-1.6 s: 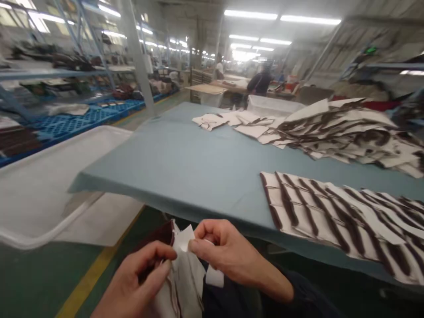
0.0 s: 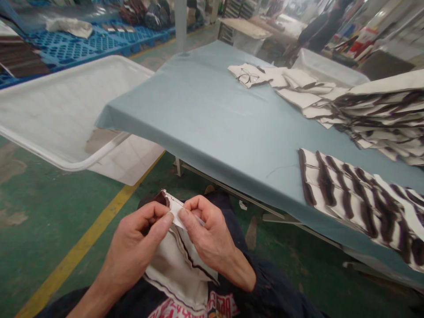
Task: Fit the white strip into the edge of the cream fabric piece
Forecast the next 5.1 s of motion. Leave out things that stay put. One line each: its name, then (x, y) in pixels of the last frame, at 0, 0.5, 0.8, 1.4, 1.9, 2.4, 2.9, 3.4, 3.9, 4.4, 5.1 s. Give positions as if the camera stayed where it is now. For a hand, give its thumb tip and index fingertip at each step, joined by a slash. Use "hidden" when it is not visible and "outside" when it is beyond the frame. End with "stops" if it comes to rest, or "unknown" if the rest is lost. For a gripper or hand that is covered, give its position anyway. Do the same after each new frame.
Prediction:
white strip: (179, 214) (187, 223) (213, 208) (245, 215) (255, 211) (255, 212) (182, 245) (180, 242) (188, 238) stops
cream fabric piece with brown lining: (174, 258) (181, 264) (194, 256) (204, 263) (204, 263) (198, 261) (170, 266) (171, 264) (171, 268) stops
left hand: (174, 213)/(171, 230) (179, 211)/(175, 231) (185, 211)/(183, 225) (242, 241)/(217, 247) (233, 255)/(210, 260) (210, 229)/(193, 239) (164, 248)/(155, 264) (169, 240)/(171, 247) (169, 243)/(173, 248) (172, 244)/(174, 247) (174, 240)/(176, 245)
right hand: (173, 211)/(181, 219) (172, 219)/(185, 226) (202, 194)/(209, 205) (248, 147)/(240, 165) (279, 135)/(268, 150) (278, 149)/(268, 161) (177, 237)/(188, 246) (173, 235)/(184, 246) (169, 231)/(182, 243) (172, 232)/(183, 243) (171, 234)/(184, 243)

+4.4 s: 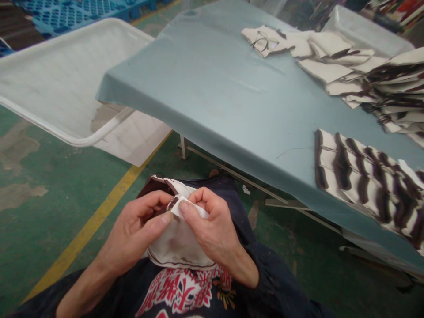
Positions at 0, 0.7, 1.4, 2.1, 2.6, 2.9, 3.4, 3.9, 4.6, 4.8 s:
white strip: (193, 208) (194, 209) (189, 214) (203, 202) (202, 212) (210, 223) (207, 221) (203, 235) (204, 245) (196, 241)
cream fabric piece with brown lining: (175, 233) (177, 233) (183, 230) (193, 228) (183, 226) (194, 236) (199, 231) (201, 232) (191, 245) (183, 242)
left hand: (176, 213)/(178, 217) (178, 210)/(181, 216) (176, 210)/(182, 218) (192, 196)/(199, 206) (182, 186)/(188, 198) (186, 199)/(195, 216) (189, 192)/(198, 202) (183, 200)/(195, 207) (192, 207)/(175, 226) (186, 208)/(165, 219)
right hand: (176, 202)/(187, 214) (175, 204)/(188, 214) (174, 198)/(190, 213) (202, 176)/(198, 201) (209, 200)/(215, 197) (200, 201)/(198, 186) (202, 198)/(219, 202) (206, 201)/(221, 211) (213, 219)/(214, 224) (204, 216)/(209, 225)

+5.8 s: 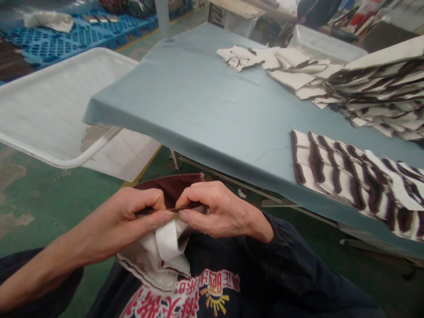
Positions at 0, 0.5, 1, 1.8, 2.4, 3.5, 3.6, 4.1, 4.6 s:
white strip: (168, 242) (166, 225) (180, 202) (136, 191) (137, 193) (140, 193) (140, 193) (142, 193) (147, 195)
cream fabric piece with brown lining: (154, 245) (155, 239) (151, 239) (138, 242) (139, 243) (139, 244) (140, 243) (142, 243) (148, 246)
left hand: (172, 211)/(145, 228) (169, 202)/(136, 219) (171, 202)/(153, 215) (154, 203)/(151, 211) (149, 199)/(137, 219) (155, 199)/(143, 215) (155, 200)/(144, 215) (154, 204)/(143, 221) (157, 202)/(145, 222)
right hand: (178, 213)/(181, 222) (175, 199)/(174, 189) (148, 180)/(165, 200) (146, 208)/(148, 217) (155, 205)/(149, 216) (142, 210)/(149, 220) (144, 209)/(149, 219) (149, 205)/(145, 209) (157, 208)/(157, 210)

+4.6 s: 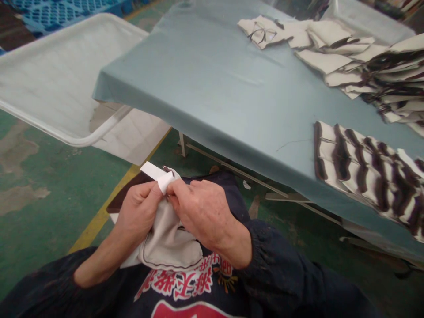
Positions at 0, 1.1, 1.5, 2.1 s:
white strip: (162, 178) (166, 177) (170, 182) (179, 183)
cream fabric piece with brown lining: (164, 228) (168, 226) (170, 228) (174, 228)
left hand: (174, 186)/(161, 205) (183, 183)/(166, 206) (187, 188)/(172, 211) (193, 196)/(172, 218)
right hand: (171, 192)/(171, 194) (175, 197)/(171, 193) (177, 198)/(178, 204) (185, 217)/(183, 220)

